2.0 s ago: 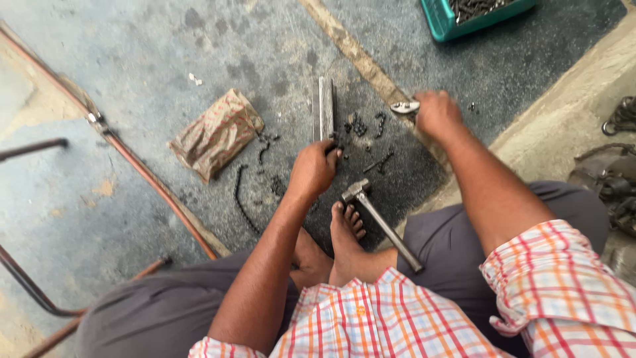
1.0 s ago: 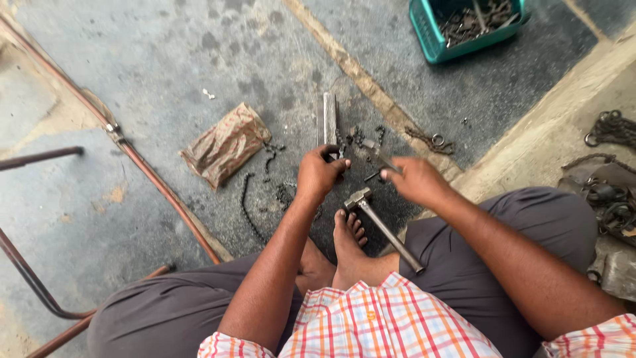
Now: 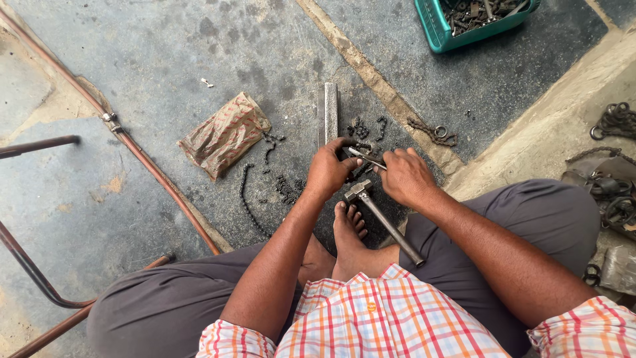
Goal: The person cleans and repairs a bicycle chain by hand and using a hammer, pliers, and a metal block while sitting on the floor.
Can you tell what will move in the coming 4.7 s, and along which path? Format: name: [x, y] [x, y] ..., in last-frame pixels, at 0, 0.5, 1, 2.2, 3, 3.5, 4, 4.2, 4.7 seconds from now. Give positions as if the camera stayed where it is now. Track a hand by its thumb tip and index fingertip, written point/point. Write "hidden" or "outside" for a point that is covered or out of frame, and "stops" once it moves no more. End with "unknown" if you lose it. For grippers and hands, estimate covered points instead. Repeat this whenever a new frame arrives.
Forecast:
metal pliers: [369, 159] [368, 160] [366, 165] [372, 162] [376, 150] [365, 149] [347, 138] [346, 127] [380, 95]
black bicycle chain length: [350, 153] [351, 155] [347, 160] [353, 159] [358, 153] [348, 151] [331, 148] [330, 145] [332, 139]
left hand: [361, 163]/[353, 143] [361, 160]/[355, 146] [357, 166]/[350, 163] [351, 162]/[352, 155] [359, 159]/[356, 156] [344, 158]/[344, 159] [326, 161]/[323, 164] stops
right hand: [382, 172]/[392, 169] [378, 172]/[387, 170] [375, 176]/[384, 175] [374, 180]/[370, 178] [377, 164]/[387, 166] [367, 161]/[377, 162] [362, 152]/[363, 148] [366, 136]/[372, 135] [361, 197]/[383, 199]

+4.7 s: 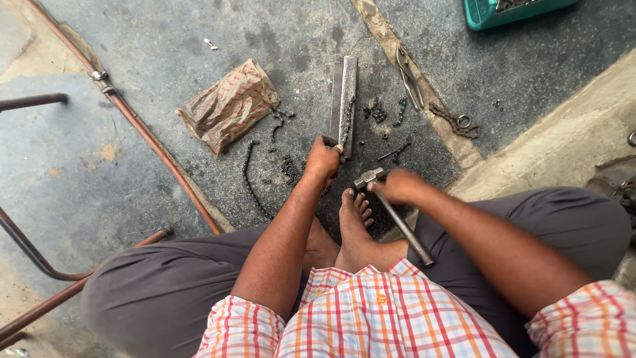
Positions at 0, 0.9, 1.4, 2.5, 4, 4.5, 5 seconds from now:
steel hammer: [394, 213] [364, 140] [371, 140] [394, 209] [389, 153] [369, 142] [378, 127]
black bicycle chain length: [347, 121] [345, 129] [346, 125] [347, 135] [348, 120] [344, 135] [346, 131]
right hand: [371, 186]/[394, 189] [364, 149]/[369, 131] [370, 150]/[377, 140] [360, 133]/[362, 126] [380, 155]/[388, 148] [366, 151]/[373, 138] [371, 134]/[378, 122]

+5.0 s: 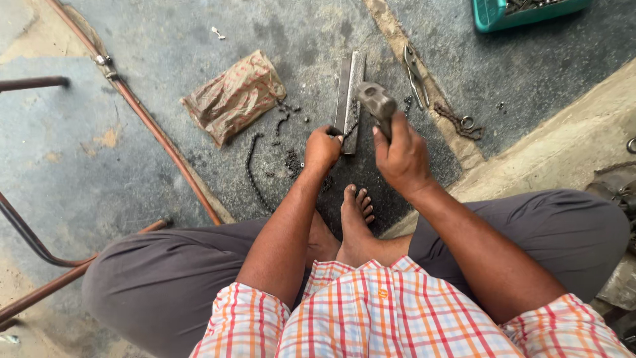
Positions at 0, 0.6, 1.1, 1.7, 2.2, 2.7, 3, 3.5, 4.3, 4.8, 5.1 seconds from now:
steel hammer: [385, 124] [394, 139] [381, 149] [400, 200] stops
black bicycle chain length: [350, 128] [350, 127] [349, 123] [354, 145] [383, 142] [372, 136] [365, 131] [364, 126] [356, 129] [352, 188] [384, 172]
left hand: [341, 140]/[339, 138] [342, 141]/[339, 140] [341, 141]/[337, 137] [345, 143]/[354, 138] [355, 148]/[357, 149] [326, 145]/[327, 142] [311, 133]/[317, 131] [303, 123]/[308, 121] [298, 114]/[304, 112] [343, 129]/[338, 127] [394, 169]/[388, 165]
right hand: [377, 132]/[384, 120] [386, 143]/[399, 131] [378, 155]/[386, 149] [375, 147]/[357, 127] [401, 150]/[402, 138] [413, 145]/[416, 130] [413, 141]/[416, 128] [414, 138]/[418, 126] [411, 135]/[413, 127] [364, 197]/[368, 193] [389, 173]/[387, 171]

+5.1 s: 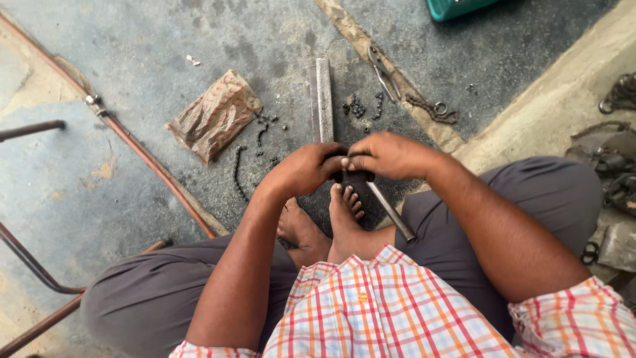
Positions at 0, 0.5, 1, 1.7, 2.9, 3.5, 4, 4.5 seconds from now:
black bicycle chain length: [344, 167] [245, 127] [281, 132] [282, 131] [327, 143] [328, 141] [330, 148] [331, 135]
left hand: [349, 163]/[347, 160] [251, 125]/[253, 125] [283, 132]/[286, 131] [288, 134]/[286, 129] [323, 145]/[323, 142] [327, 145]/[327, 144] [327, 146]/[327, 144] [328, 139]/[328, 135]
right hand: [349, 168]/[349, 166] [392, 111]/[390, 104] [376, 120]/[367, 115] [361, 120]/[370, 108] [342, 139]/[339, 136] [336, 144]/[335, 137] [336, 145]/[334, 138] [338, 131]/[337, 129]

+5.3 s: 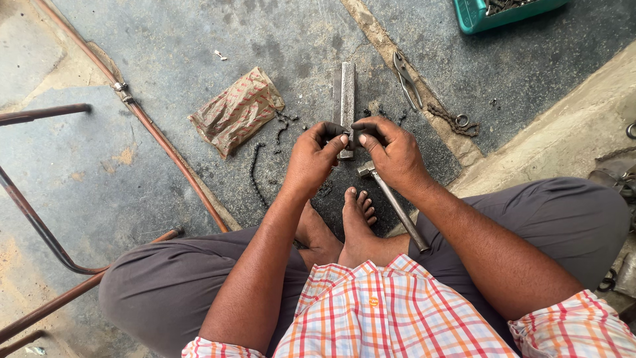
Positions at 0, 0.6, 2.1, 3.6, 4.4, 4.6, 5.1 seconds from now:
metal pliers: [406, 81] [406, 81] [391, 126] [370, 144] [370, 151] [377, 151] [383, 153]
black bicycle chain length: [351, 135] [350, 146] [353, 139] [341, 136] [353, 143] [354, 143] [360, 151]
left hand: [345, 138]/[344, 138] [347, 144]/[348, 143] [346, 139]/[352, 139] [338, 135]/[340, 129] [352, 150]/[348, 132] [355, 155]/[352, 134] [357, 157]/[357, 154]
right hand: [361, 138]/[359, 126] [355, 143]/[355, 135] [423, 127]/[392, 99] [394, 157]/[388, 133] [391, 161]/[388, 128] [400, 154]/[392, 127] [404, 151]/[399, 130]

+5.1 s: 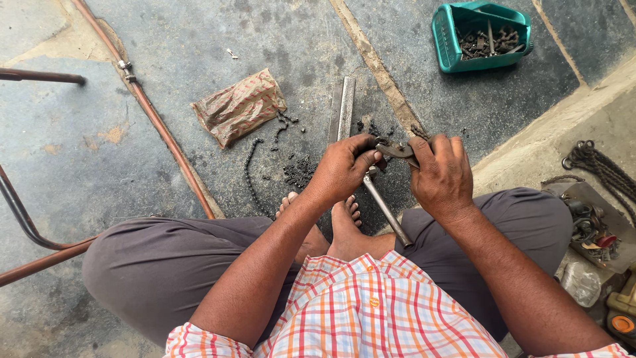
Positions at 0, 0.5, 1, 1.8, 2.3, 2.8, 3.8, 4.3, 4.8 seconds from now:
metal pliers: [403, 152] [413, 151] [413, 150] [408, 133] [408, 126] [406, 131] [394, 155] [394, 161] [402, 179]
black bicycle chain length: [381, 151] [382, 151] [381, 151] [383, 146] [382, 145] [374, 136] [365, 132] [364, 135] [349, 143]
left hand: [379, 155]/[376, 154] [377, 152]/[379, 153] [378, 153]/[378, 161] [380, 150]/[383, 162] [381, 151]/[379, 157] [370, 139]/[380, 143] [362, 136]/[367, 133] [360, 136]/[364, 132] [365, 149]/[360, 150]
right hand: [413, 157]/[413, 138] [431, 156]/[419, 129] [437, 143]/[428, 131] [388, 158]/[393, 140] [385, 149]/[394, 144] [396, 146]/[404, 143] [397, 172]/[394, 151] [389, 179]/[396, 186] [402, 179]/[411, 159]

